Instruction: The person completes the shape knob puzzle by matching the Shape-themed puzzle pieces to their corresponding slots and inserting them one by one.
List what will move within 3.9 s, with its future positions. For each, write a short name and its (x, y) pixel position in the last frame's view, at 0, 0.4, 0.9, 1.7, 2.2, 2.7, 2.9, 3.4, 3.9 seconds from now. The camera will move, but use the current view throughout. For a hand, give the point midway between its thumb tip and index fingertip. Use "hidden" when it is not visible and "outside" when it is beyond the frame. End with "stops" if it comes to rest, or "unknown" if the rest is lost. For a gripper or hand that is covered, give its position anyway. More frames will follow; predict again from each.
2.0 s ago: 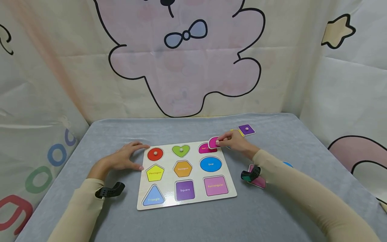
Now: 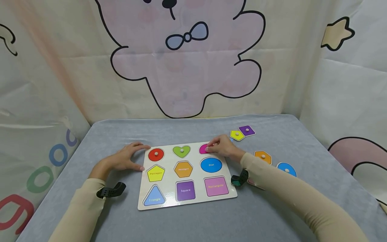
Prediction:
yellow pentagon puzzle piece: (237, 135) (237, 135) (237, 135) (237, 136) (236, 135) (235, 134) (235, 133) (229, 132) (222, 133)
right hand: (209, 148) (212, 145) (225, 137) (241, 133) (240, 134) (240, 133) (239, 132) (233, 131) (226, 133)

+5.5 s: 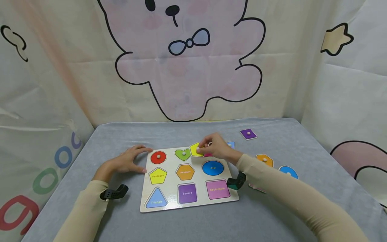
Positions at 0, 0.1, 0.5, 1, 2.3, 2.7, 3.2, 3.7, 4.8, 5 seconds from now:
yellow pentagon puzzle piece: (198, 150) (195, 151) (189, 153) (182, 156) (157, 173) stops
right hand: (200, 150) (199, 151) (192, 154) (185, 158) (159, 174) (158, 176) stops

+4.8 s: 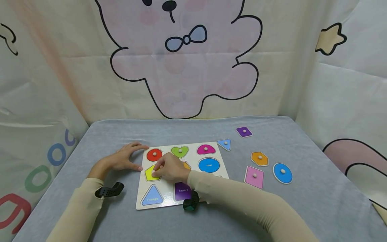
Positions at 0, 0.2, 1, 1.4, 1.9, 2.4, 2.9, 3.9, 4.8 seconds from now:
right hand: (154, 175) (154, 175) (155, 169) (165, 164) (181, 157) (201, 149) (214, 147) (259, 153) (263, 158)

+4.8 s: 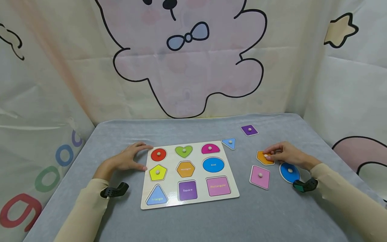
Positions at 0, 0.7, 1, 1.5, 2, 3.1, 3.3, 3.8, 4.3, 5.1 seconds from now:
orange hexagon puzzle piece: (265, 157) (265, 157) (263, 155) (258, 153) (252, 152) (239, 155) (236, 155) (227, 158) (217, 159) (206, 161)
right hand: (269, 157) (269, 157) (268, 154) (262, 152) (255, 151) (242, 154) (240, 154) (231, 157) (221, 159) (209, 161)

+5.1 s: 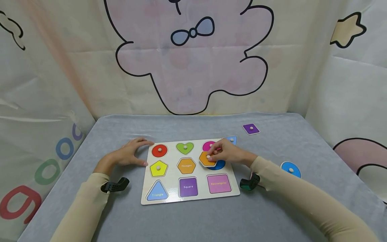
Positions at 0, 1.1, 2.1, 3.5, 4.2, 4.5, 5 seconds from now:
orange hexagon puzzle piece: (208, 159) (190, 163) (186, 165) stops
right hand: (211, 159) (192, 163) (188, 166) (189, 165) (201, 160) (206, 158) (223, 157)

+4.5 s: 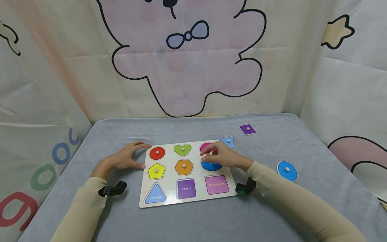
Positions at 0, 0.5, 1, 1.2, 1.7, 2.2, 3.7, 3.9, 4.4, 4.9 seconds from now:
blue oval puzzle piece: (287, 171) (287, 171) (287, 171) (287, 171) (287, 171) (288, 172) (278, 161) (273, 158) (262, 157) (255, 157)
right hand: (204, 159) (220, 157) (242, 156) (254, 156) (277, 159) (291, 166) (280, 159) (277, 157) (266, 156) (258, 156)

